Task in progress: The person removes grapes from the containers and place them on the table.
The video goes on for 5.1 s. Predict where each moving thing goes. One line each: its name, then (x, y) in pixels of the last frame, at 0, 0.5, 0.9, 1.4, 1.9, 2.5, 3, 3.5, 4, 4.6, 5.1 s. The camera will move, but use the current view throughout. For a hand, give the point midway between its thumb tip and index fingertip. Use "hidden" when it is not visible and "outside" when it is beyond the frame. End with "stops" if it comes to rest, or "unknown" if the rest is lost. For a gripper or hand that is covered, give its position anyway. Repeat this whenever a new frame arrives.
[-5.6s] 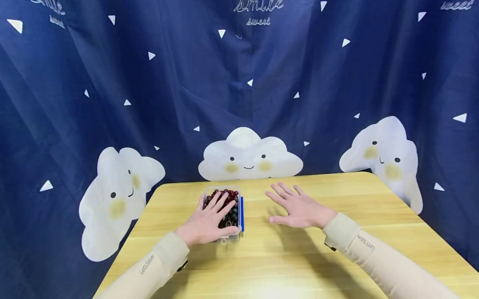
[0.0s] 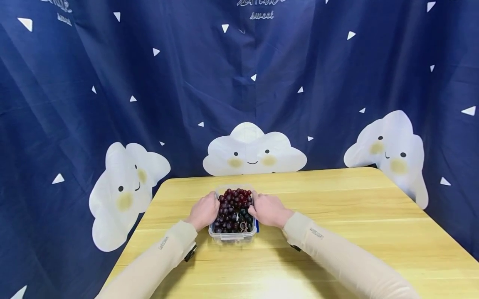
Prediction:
right hand: (249, 198) (249, 199) (249, 199) (247, 194) (237, 193) (231, 199) (235, 202) (234, 202) (233, 202) (233, 197) (233, 195)

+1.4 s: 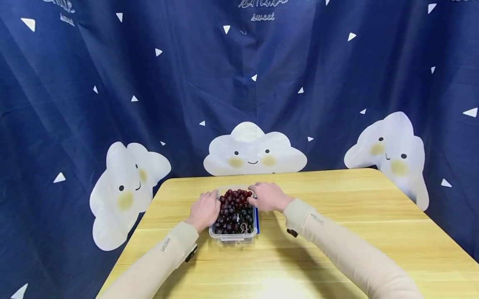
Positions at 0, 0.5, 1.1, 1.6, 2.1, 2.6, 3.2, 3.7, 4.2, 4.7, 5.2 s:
right hand: (247, 194) (237, 193) (231, 199) (235, 202) (234, 202) (233, 202) (233, 197) (233, 195) (233, 195) (232, 190) (235, 185)

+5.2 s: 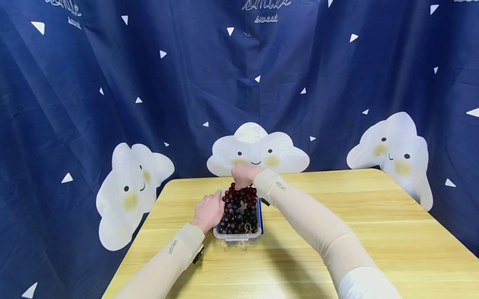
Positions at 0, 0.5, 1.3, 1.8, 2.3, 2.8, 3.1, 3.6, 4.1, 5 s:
red grape bunch: (242, 195) (243, 193) (251, 183) (264, 181) (284, 186) (293, 191) (289, 194) (287, 194) stops
right hand: (238, 185) (240, 182) (248, 172) (263, 171) (280, 175) (290, 180) (286, 183) (284, 183) (283, 183) (290, 188)

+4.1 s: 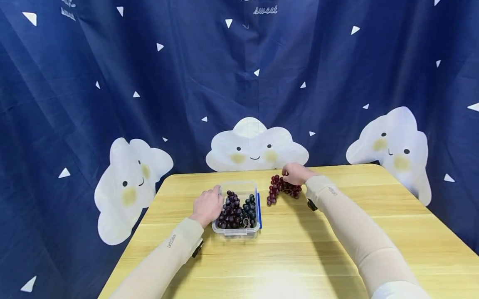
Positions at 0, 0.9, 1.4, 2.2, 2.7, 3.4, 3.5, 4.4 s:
red grape bunch: (284, 188) (284, 187) (281, 186) (285, 188) (291, 193) (293, 197) stops
right hand: (282, 178) (289, 183) (287, 184) (292, 188) (294, 198) (281, 187) (278, 188) (287, 188)

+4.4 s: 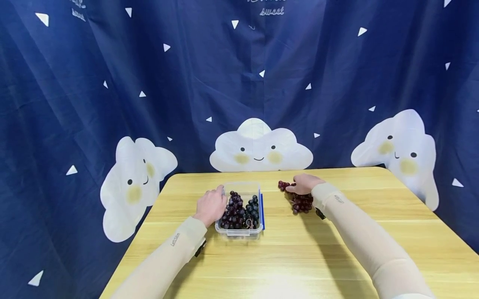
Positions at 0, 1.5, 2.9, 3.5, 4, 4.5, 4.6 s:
red grape bunch: (299, 199) (294, 201) (275, 204) stops
right hand: (291, 189) (290, 190) (251, 185) (237, 187) (231, 190) (227, 195) (226, 196)

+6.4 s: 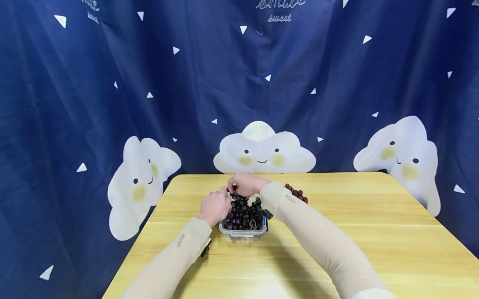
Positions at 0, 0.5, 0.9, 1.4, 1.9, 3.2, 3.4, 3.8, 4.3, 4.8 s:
dark purple grape bunch: (239, 212) (241, 208) (242, 200) (244, 193) (253, 188) (303, 184) (310, 185) (322, 190) (336, 197) (340, 202)
right hand: (234, 192) (236, 189) (236, 182) (241, 173) (251, 169) (305, 163) (313, 165) (325, 171) (339, 179) (342, 183)

